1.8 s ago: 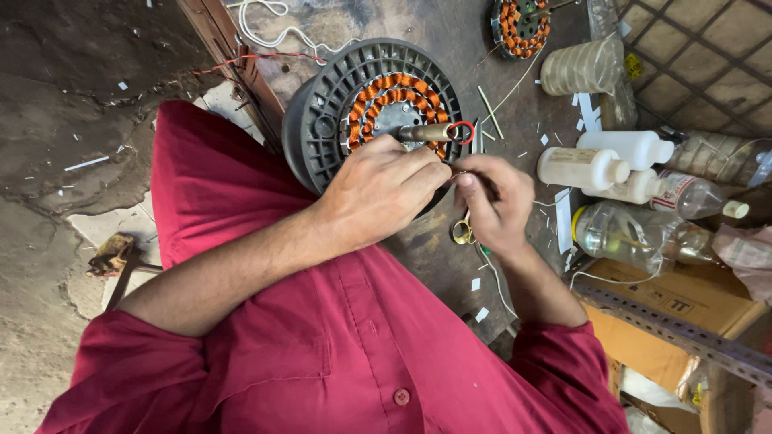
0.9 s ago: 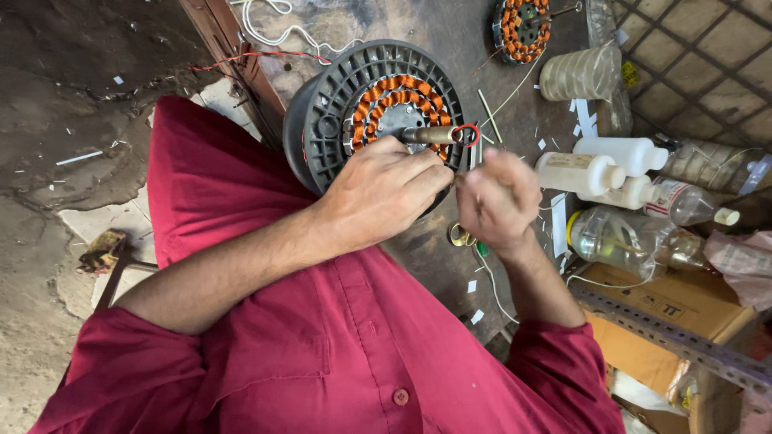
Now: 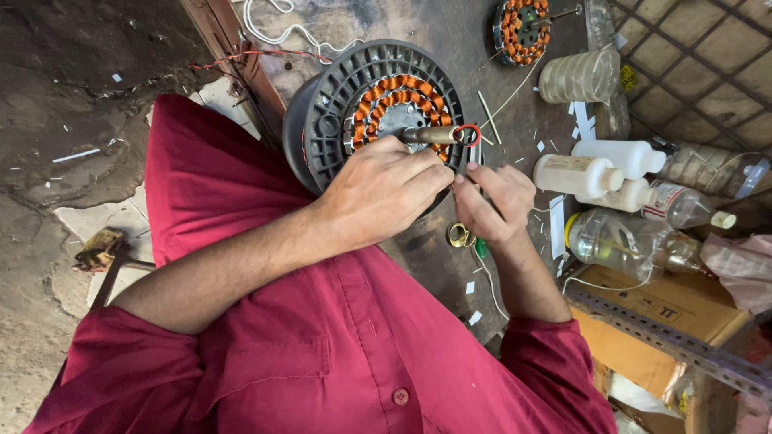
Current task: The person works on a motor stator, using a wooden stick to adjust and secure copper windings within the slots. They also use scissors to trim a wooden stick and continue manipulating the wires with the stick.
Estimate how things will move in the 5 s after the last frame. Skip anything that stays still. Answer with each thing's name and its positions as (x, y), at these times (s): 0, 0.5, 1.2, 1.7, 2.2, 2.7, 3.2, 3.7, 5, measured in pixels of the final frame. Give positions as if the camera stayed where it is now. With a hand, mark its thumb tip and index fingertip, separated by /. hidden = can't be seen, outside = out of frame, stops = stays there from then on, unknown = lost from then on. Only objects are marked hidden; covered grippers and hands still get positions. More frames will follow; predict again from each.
right hand: (456, 173)/(459, 177) (470, 178)/(480, 178) (459, 178)/(467, 177) (453, 191)/(457, 180) (449, 187)/(459, 182) (454, 181)/(461, 184) (456, 187)/(465, 181) (470, 191)/(458, 192) (468, 188)/(472, 182)

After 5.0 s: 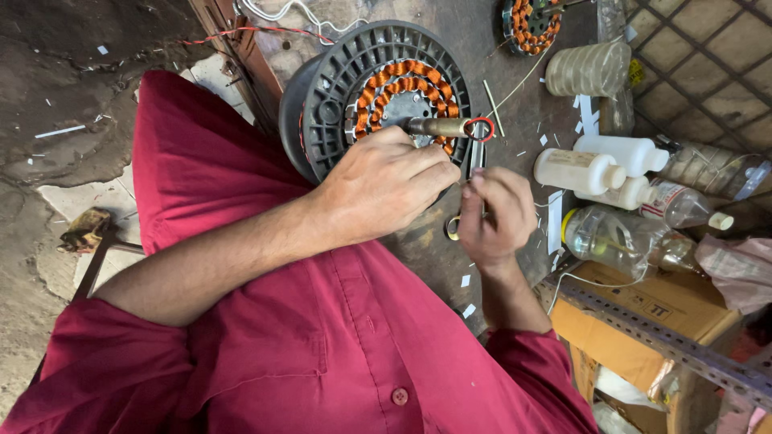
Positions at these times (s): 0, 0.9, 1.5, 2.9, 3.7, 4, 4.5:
right hand: (470, 181)/(475, 176) (462, 175)/(467, 178) (461, 180)/(471, 178) (469, 187)/(488, 175) (458, 187)/(471, 183) (466, 185)/(457, 191) (459, 183)/(468, 187)

